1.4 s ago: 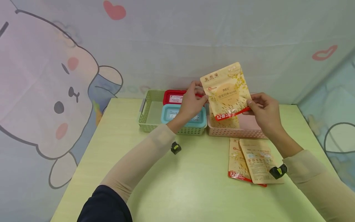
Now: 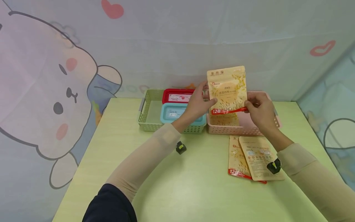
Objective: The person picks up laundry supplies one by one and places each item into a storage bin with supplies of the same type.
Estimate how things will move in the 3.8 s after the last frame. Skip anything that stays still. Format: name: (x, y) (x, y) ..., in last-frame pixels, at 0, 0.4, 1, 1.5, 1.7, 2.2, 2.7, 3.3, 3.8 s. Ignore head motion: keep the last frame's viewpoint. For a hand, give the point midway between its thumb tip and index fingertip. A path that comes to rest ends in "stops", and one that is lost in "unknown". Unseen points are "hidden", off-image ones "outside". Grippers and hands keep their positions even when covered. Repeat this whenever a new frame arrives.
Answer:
yellow laundry pouch with red stripe: (227, 91) (228, 94) (228, 99) (229, 103) (229, 103) (228, 105) (227, 107) (226, 108) (227, 110)
left hand: (209, 92) (211, 95) (213, 98) (214, 99) (215, 99) (217, 101) (218, 104) (220, 106) (221, 107)
right hand: (240, 101) (240, 104) (239, 107) (239, 109) (239, 109) (237, 112) (235, 114) (234, 116) (232, 118)

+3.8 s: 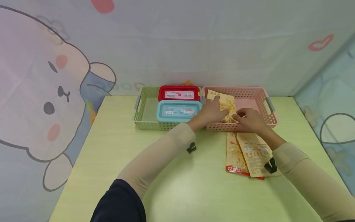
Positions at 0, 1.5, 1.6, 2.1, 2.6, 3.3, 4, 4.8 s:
left hand: (219, 104) (221, 107) (221, 107) (223, 106) (224, 107) (222, 109) (224, 120) (229, 135)
right hand: (230, 115) (229, 115) (229, 115) (229, 113) (228, 113) (230, 113) (233, 115) (240, 119)

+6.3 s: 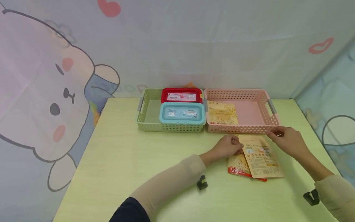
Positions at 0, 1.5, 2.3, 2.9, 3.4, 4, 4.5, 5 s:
right hand: (261, 132) (263, 146) (262, 146) (262, 147) (263, 147) (263, 144) (264, 142) (272, 140)

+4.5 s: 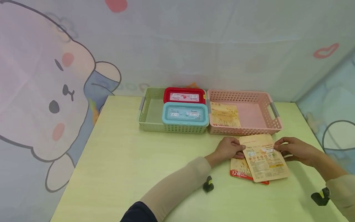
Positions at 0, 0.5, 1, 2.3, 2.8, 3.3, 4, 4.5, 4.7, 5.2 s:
yellow laundry pouch with printed back label: (264, 158) (267, 155) (269, 145) (261, 127) (256, 118) (253, 112) (246, 102) (244, 96) (243, 95) (239, 91)
left hand: (239, 145) (242, 141) (246, 133) (237, 120) (233, 112) (229, 106) (222, 97) (220, 93) (219, 93) (215, 89)
right hand: (266, 145) (274, 143) (277, 137) (272, 122) (268, 115) (265, 110) (259, 100) (257, 94) (256, 93) (252, 90)

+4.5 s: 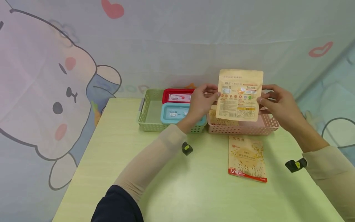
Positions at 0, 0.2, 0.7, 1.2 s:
yellow laundry pouch with printed back label: (240, 95) (238, 94) (235, 91) (229, 90)
left hand: (216, 93) (215, 93) (212, 89) (208, 90)
right hand: (252, 93) (251, 92) (247, 89) (242, 88)

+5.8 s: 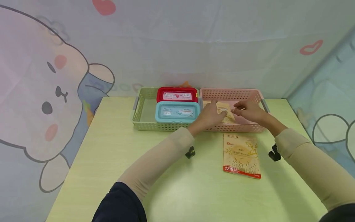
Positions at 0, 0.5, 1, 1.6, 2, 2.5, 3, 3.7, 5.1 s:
left hand: (218, 105) (221, 106) (221, 108) (220, 113) (220, 116) (220, 123) (221, 132) (220, 137) (220, 140)
right hand: (228, 108) (229, 110) (230, 113) (233, 117) (238, 119) (241, 122) (245, 125) (245, 130) (249, 148)

